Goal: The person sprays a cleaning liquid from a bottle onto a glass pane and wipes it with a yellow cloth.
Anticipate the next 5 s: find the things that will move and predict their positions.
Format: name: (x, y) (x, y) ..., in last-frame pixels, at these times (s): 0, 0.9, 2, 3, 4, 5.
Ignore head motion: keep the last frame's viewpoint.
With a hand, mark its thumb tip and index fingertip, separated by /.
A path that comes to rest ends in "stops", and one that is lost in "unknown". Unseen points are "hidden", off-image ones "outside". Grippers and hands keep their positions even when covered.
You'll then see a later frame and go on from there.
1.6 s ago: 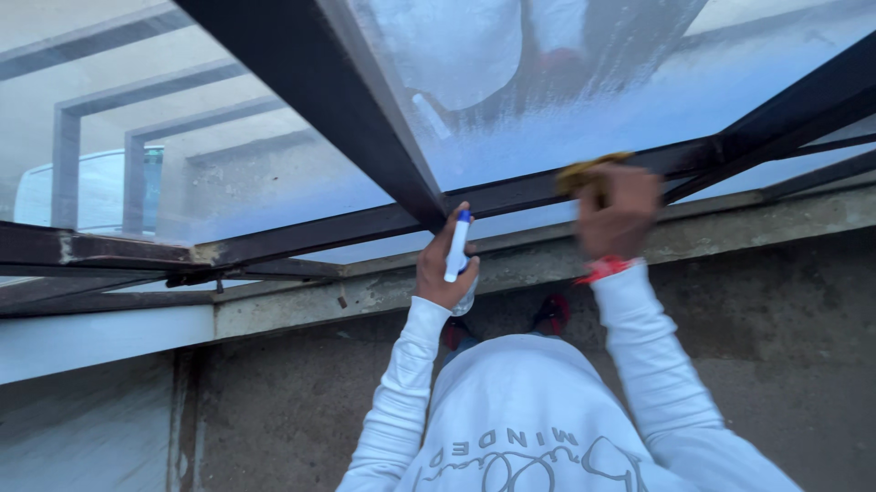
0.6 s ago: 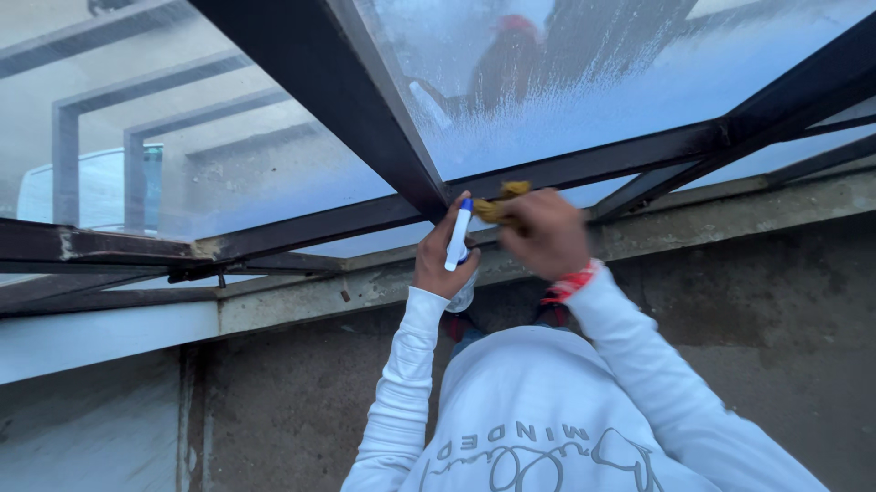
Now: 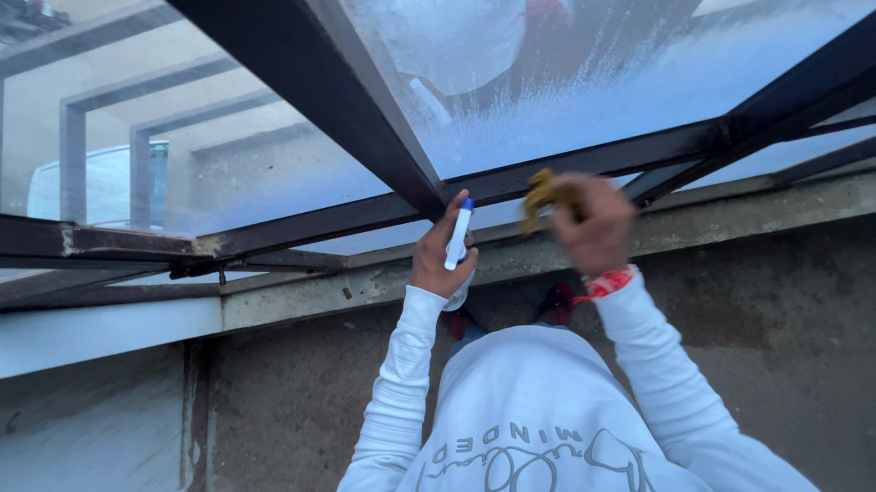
clear spray bottle with white and blue nozzle: (458, 253) (457, 249) (461, 249) (426, 265) (435, 261) (401, 255)
yellow cloth: (550, 198) (555, 171) (498, 184) (600, 173) (497, 239) (466, 202)
left hand: (472, 251)/(467, 195) (475, 247)/(463, 186) (479, 247)/(468, 185) (438, 261)/(433, 220) (446, 256)/(442, 215) (415, 261)/(414, 218)
right hand: (560, 196)/(561, 177) (556, 191)/(592, 157) (518, 211)/(502, 198) (603, 188)/(599, 173) (501, 239)/(502, 219) (472, 208)/(482, 208)

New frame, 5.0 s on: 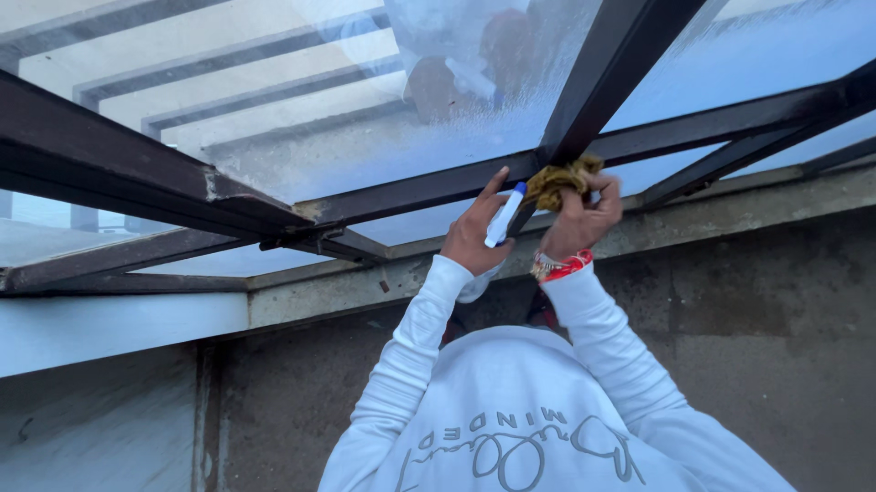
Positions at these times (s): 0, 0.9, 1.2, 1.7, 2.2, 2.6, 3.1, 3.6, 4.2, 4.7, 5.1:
clear spray bottle with white and blue nozzle: (494, 238) (418, 220) (416, 223) (419, 230) (424, 229) stops
yellow cloth: (563, 183) (534, 190) (565, 148) (571, 182) (565, 179) (557, 180) (559, 151) (554, 147) (561, 162) (588, 151) (579, 155)
left hand: (508, 243)/(510, 200) (433, 217)/(436, 168) (432, 220)/(432, 164) (438, 227)/(433, 171) (443, 225)/(434, 169) stops
right hand: (568, 188)/(581, 188) (546, 185)/(558, 181) (582, 153)/(592, 159) (588, 178)/(590, 184) (560, 174)/(570, 177) (543, 180)/(552, 175) (540, 165)/(554, 171) (545, 164)/(558, 167) (550, 171)/(564, 168) (598, 154)/(603, 139) (561, 172)/(607, 124)

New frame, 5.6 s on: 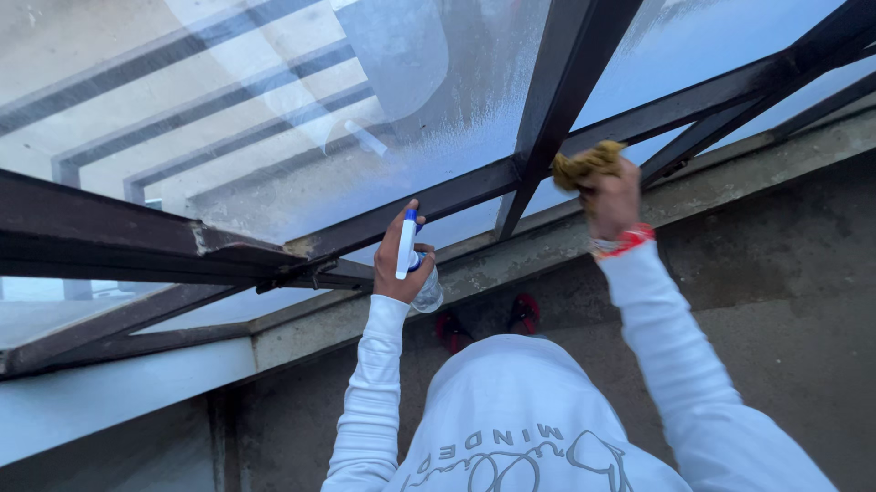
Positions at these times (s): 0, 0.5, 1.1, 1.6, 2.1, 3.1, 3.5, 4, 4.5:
yellow cloth: (586, 167) (600, 159) (594, 150) (597, 163) (607, 155) (479, 194) (475, 197) (476, 200) (467, 217)
right hand: (591, 176)/(584, 161) (606, 159)/(593, 150) (609, 156)/(597, 135) (596, 156)/(594, 151) (604, 156)/(596, 152) (490, 217)/(477, 177) (488, 205)/(472, 177) (495, 206)/(476, 184) (487, 213)/(462, 196)

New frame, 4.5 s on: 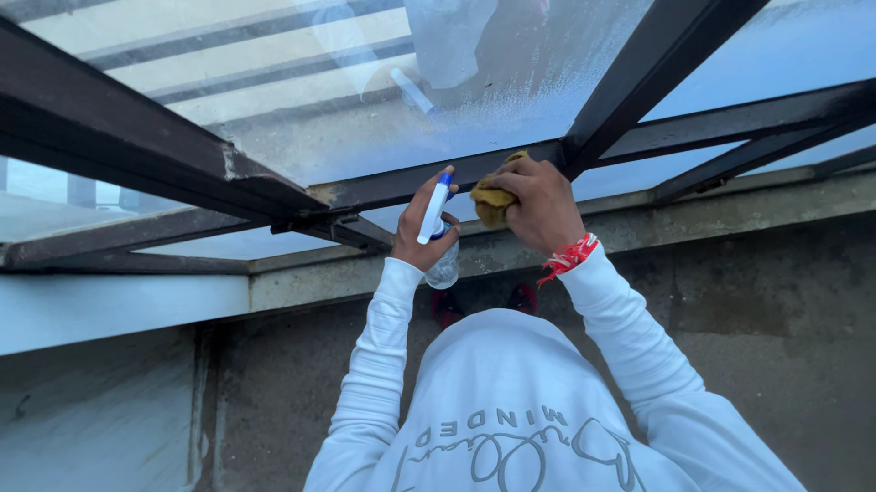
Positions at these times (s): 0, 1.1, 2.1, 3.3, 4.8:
yellow cloth: (497, 193) (497, 188) (532, 178) (515, 196) (536, 179)
left hand: (458, 227)/(450, 171) (471, 228)/(462, 173) (449, 236)/(451, 196) stops
right hand: (517, 192)/(497, 170) (497, 203)/(496, 172) (523, 200)/(526, 169) (520, 197)/(528, 170) (545, 207)/(559, 161)

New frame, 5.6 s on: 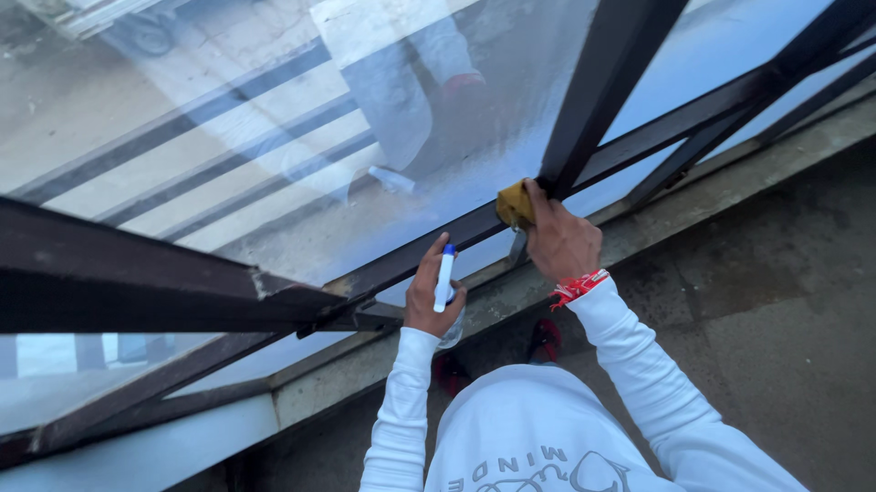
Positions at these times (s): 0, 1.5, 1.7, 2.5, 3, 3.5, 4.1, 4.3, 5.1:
clear spray bottle with white and blue nozzle: (446, 292) (452, 290) (453, 290) (452, 298) (404, 342) (369, 381) (321, 422) (319, 430) (314, 427)
yellow cloth: (516, 205) (497, 234) (513, 219) (512, 225) (451, 276) (392, 341) (372, 318) (379, 311) (369, 296)
left hand: (459, 287)/(450, 255) (467, 286)/(456, 254) (466, 287)/(455, 256) (469, 296)/(457, 259) (417, 330)/(396, 300) (385, 373)/(362, 339) (340, 411)/(317, 378) (337, 419)/(315, 385) (334, 419)/(313, 385)
right hand: (533, 230)/(530, 182) (521, 248)/(505, 213) (522, 241)/(517, 209) (525, 251)/(518, 205) (476, 277)/(456, 238) (414, 326)/(378, 293) (392, 314)/(368, 288) (387, 312)/(370, 282) (368, 305)/(374, 276)

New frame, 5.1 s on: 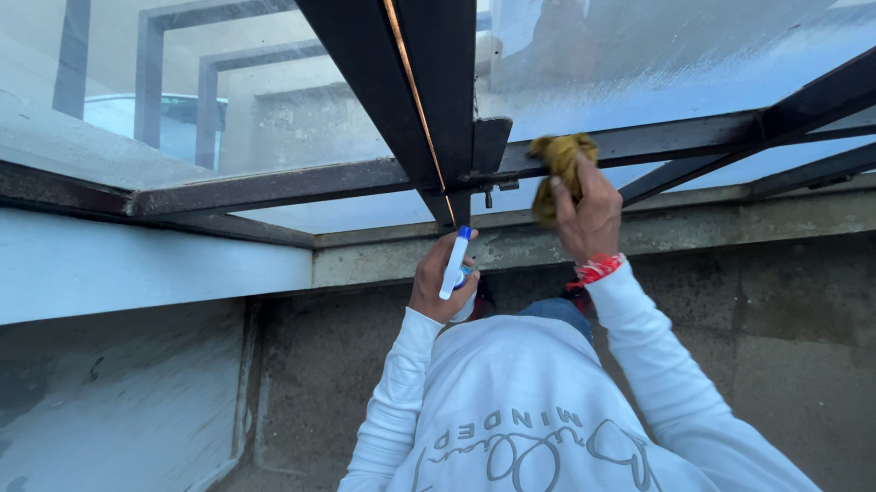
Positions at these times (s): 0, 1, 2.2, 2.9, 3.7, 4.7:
clear spray bottle with white and blue nozzle: (457, 275) (464, 276) (474, 276) (469, 303) (411, 314) (418, 289)
yellow cloth: (561, 168) (530, 129) (540, 232) (522, 256) (496, 258) (626, 128)
left hand: (475, 275)/(472, 234) (480, 276)/(476, 234) (487, 268)/(478, 240) (481, 293)/(476, 279) (422, 310)/(418, 280) (437, 288)/(432, 246)
right hand: (557, 177)/(575, 149) (518, 157)/(532, 151) (546, 243)/(545, 231) (532, 266)/(528, 254) (506, 262)/(505, 249) (605, 153)/(634, 147)

